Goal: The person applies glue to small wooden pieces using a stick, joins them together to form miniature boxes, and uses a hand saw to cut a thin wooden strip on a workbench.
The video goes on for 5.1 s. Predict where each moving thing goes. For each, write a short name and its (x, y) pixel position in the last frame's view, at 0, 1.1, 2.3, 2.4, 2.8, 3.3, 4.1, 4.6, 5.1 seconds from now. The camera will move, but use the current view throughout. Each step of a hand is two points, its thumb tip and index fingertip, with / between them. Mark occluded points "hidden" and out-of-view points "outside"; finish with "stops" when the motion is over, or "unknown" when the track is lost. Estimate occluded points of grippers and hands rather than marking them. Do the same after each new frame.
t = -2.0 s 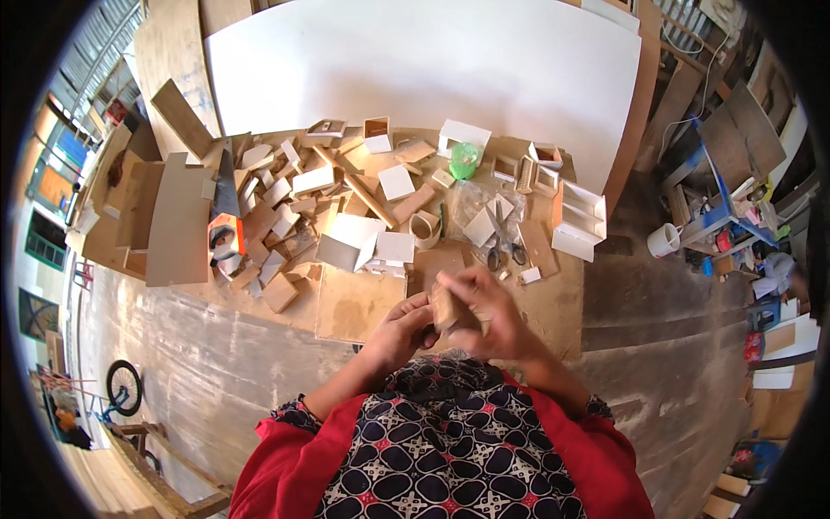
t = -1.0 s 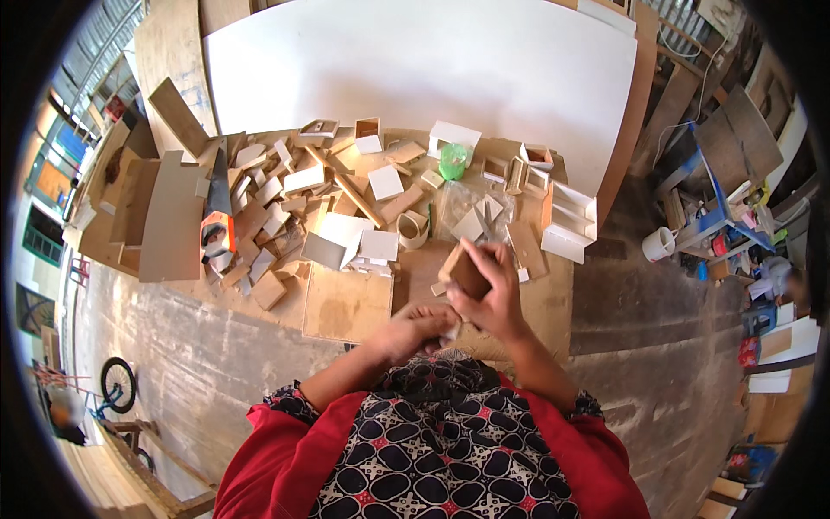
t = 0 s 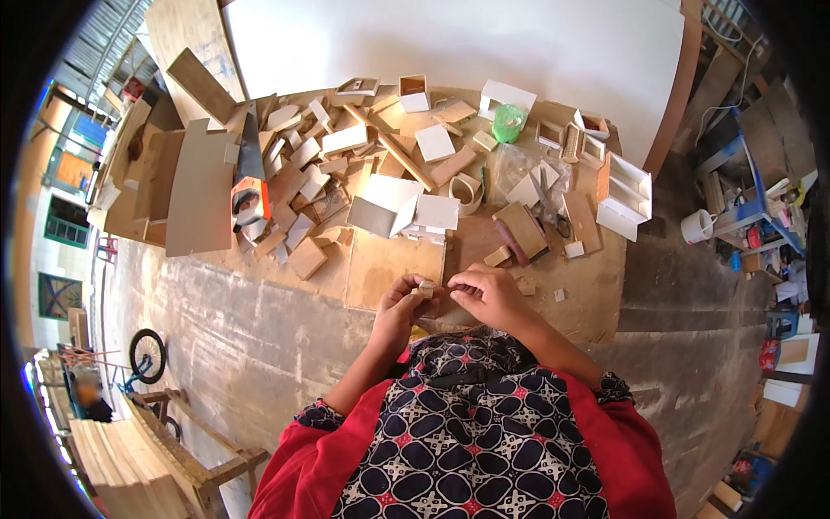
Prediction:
miniature wooden assembly: (424, 289) hidden (401, 285) stops
miniature wooden assembly: (498, 257) (498, 257) (453, 300) (450, 304) (445, 320) (437, 301) (437, 285) (438, 282) (447, 272)
left hand: (421, 294)/(425, 284) (399, 287)/(390, 279) (443, 320)/(443, 293) (444, 321)/(445, 296) (437, 322)/(439, 311) (394, 305)/(390, 288) (410, 297)/(408, 260) (404, 293)/(402, 258) (404, 289)/(402, 258)
right hand: (455, 295)/(456, 283) (520, 268)/(520, 260) (462, 308)/(459, 310) (459, 310)/(456, 313) (449, 324)/(451, 312) (448, 302)/(452, 295) (444, 285)/(444, 277) (444, 284)/(446, 277) (449, 276)/(452, 278)

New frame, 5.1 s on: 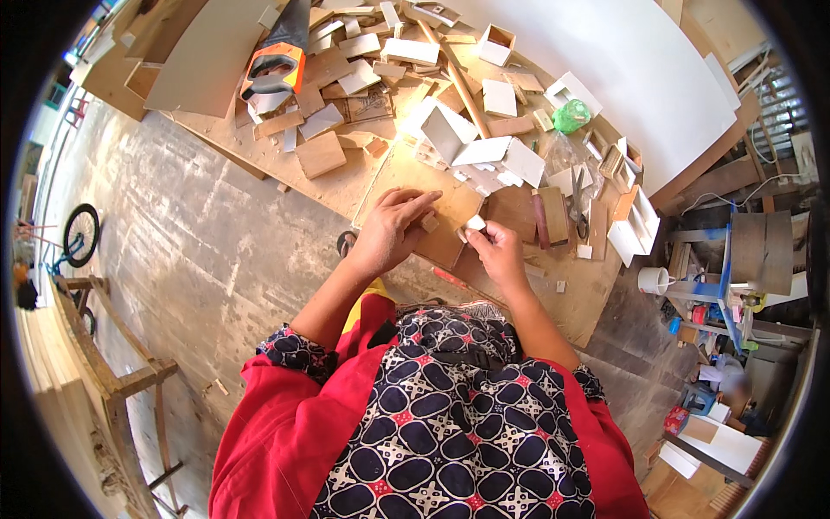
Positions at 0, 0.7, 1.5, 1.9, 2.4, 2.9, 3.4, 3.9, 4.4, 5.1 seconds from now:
wooden sanding block with maroon sandpaper: (550, 215) (550, 215) (550, 215) (550, 215) (550, 215) (550, 215) (550, 215) (550, 215) (543, 207) (569, 272)
miniature wooden assembly: (472, 226) (458, 280) (498, 275) (503, 266) (500, 267) (508, 277) (507, 288) hidden hidden hidden
tiny square wooden piece: (560, 287) (560, 287) (538, 290) (525, 293) (518, 287) (524, 293) (525, 300) (528, 290) (495, 273) hidden
left hand: (422, 228)/(438, 193) (457, 290)/(458, 270) (497, 275)/(507, 269) (504, 272)/(512, 261) (501, 272)/(507, 263) (514, 289)/(514, 278) (523, 301)/(519, 296) (524, 287)/(523, 285) (493, 276)/(493, 274) (542, 292)/(546, 289)
right hand: (469, 230)/(468, 234) (459, 290)/(459, 285) (553, 284)/(559, 279) (535, 288)/(536, 284) (525, 281)/(531, 282) (530, 288)/(537, 286) (532, 305)/(533, 296) (540, 290)/(545, 285) (531, 224)/(562, 203) (556, 300)/(564, 255)

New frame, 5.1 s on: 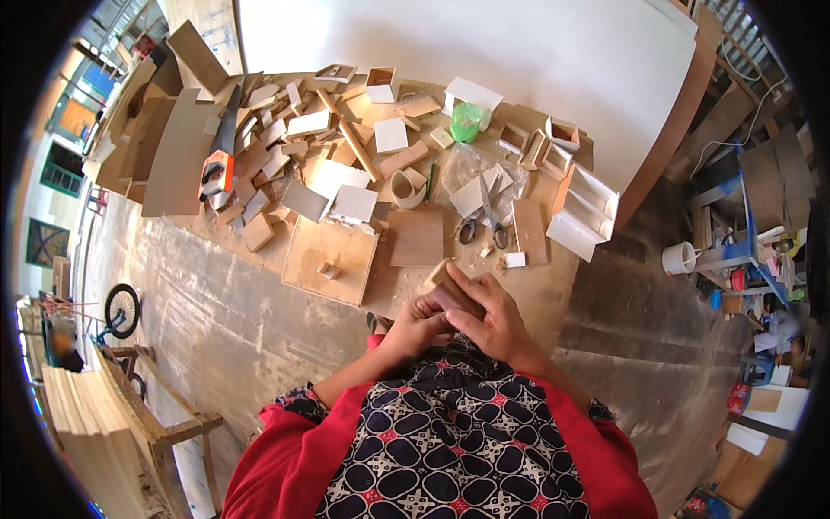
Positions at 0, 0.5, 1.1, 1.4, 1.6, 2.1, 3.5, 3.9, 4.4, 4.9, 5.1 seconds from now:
wooden sanding block with maroon sandpaper: (454, 291) (468, 307) (460, 318) (481, 258) (482, 266) stops
tiny square wooden piece: hidden hidden hidden (465, 319) (459, 309) (445, 303) (385, 296) (386, 289) (410, 293) (412, 293) (406, 289)
thin wooden glue stick: hidden hidden hidden hidden hidden (471, 124) (469, 114) (430, 234) (430, 279) (452, 276) (498, 180)
left hand: (451, 314)/(460, 310) (455, 318)/(458, 311) (453, 319)/(456, 310) (465, 322)/(467, 315) (456, 314)/(454, 297) (440, 309)/(444, 298) (380, 297)/(386, 292) (381, 291)/(384, 285) (402, 297)/(403, 290) (407, 295)/(409, 290) (402, 294)/(402, 288)
right hand: (452, 321)/(455, 272) (471, 322)/(468, 278) (462, 330)/(461, 283) (479, 269)/(485, 238) (485, 282)/(480, 265) (452, 303)/(451, 293) (481, 110)/(481, 104) (478, 226)/(471, 215) (462, 277)/(458, 267) (489, 268)/(485, 259) (518, 184)/(513, 177)

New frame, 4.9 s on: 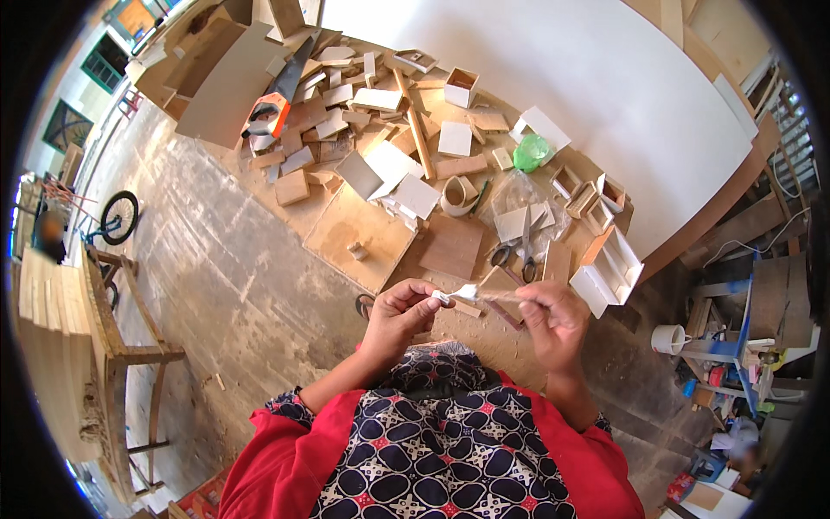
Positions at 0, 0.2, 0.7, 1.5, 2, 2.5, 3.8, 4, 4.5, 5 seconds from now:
miniature wooden assembly: hidden hidden hidden (414, 313) (416, 332) (418, 350) (437, 333) stops
tiny square wooden piece: (441, 298) (437, 292) (414, 277) (435, 264) (462, 334) (454, 353) (461, 337) stops
thin wooden glue stick: (493, 296) (554, 220) (543, 152) stops
left hand: (436, 299)/(439, 295) (431, 297)/(433, 290) (409, 283)/(410, 276) (420, 275)/(423, 258) (427, 358)/(448, 341) (421, 366)/(412, 308) (437, 348)/(434, 313) stops
right hand: (526, 299)/(525, 290) (570, 229)/(566, 221) (544, 147)/(549, 137) (444, 271)/(444, 262) (469, 329)/(463, 324) (461, 349)/(453, 345) (470, 336)/(466, 331) stops

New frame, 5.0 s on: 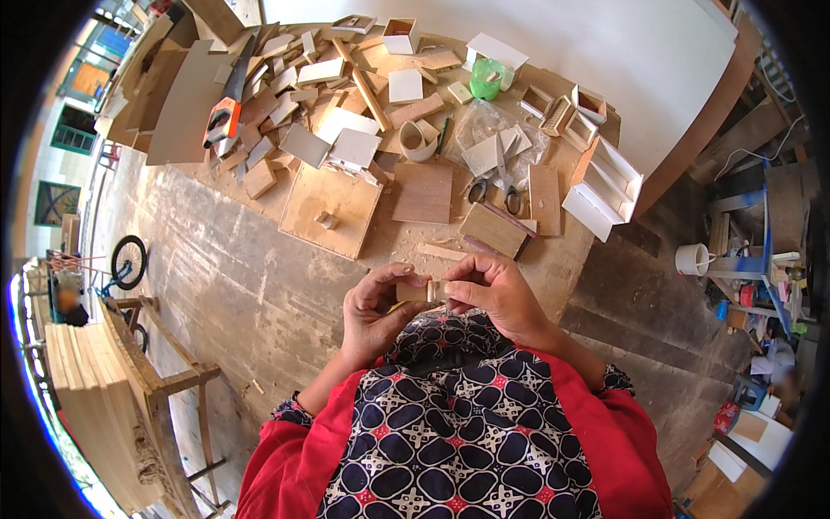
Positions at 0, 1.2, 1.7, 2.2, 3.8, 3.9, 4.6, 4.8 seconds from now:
miniature wooden assembly: (415, 292) (400, 270) (377, 257) (336, 243) (410, 267) (410, 267) (411, 275) (422, 278)
tiny square wooden piece: (438, 291) (417, 265) (398, 252) (348, 236) (426, 269) (425, 269) (415, 270) (423, 274)
left hand: (420, 306)/(409, 269) (395, 280)/(393, 253) (382, 268)/(364, 237) (341, 250)/(317, 221) (407, 272)/(405, 234) (406, 272)/(404, 234) (401, 280)/(405, 240) (407, 281)/(416, 240)
right hand: (450, 288)/(446, 281) (438, 265)/(432, 259) (450, 259)/(440, 254) (462, 255)/(455, 251) (444, 270)/(442, 261) (445, 270)/(443, 262) (535, 278)/(544, 257) (504, 262)/(513, 224)

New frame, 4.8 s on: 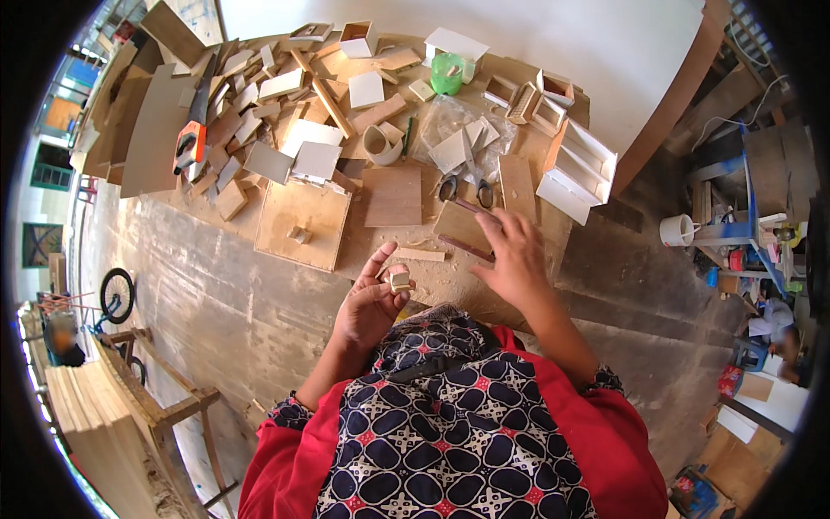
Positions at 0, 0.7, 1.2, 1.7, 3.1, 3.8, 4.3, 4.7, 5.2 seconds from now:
wooden sanding block with maroon sandpaper: (464, 228) (470, 167) (428, 170) stops
miniature wooden assembly: (399, 283) (387, 290) (387, 288) (393, 285) (326, 268) (314, 260) (330, 268) (357, 275) (386, 272)
tiny square wooden piece: (401, 279) (392, 285) (391, 285) (398, 282) (334, 262) hidden hidden (375, 269) (394, 270)
left hand: (385, 288)/(390, 245) (375, 299)/(378, 255) (376, 296)/(379, 256) (380, 293)/(384, 253) (335, 274)/(294, 240) (323, 268)/(277, 239) (338, 279)/(316, 249) (366, 285)/(347, 268) (391, 283)/(380, 266)
right hand: (482, 257)/(487, 219) (479, 189)/(490, 167) (491, 224)/(489, 212) (492, 234)/(494, 227) (419, 249)/(411, 229) (421, 251)/(413, 236) (415, 256)/(405, 241) (385, 274)/(380, 262) (400, 270)/(397, 263)

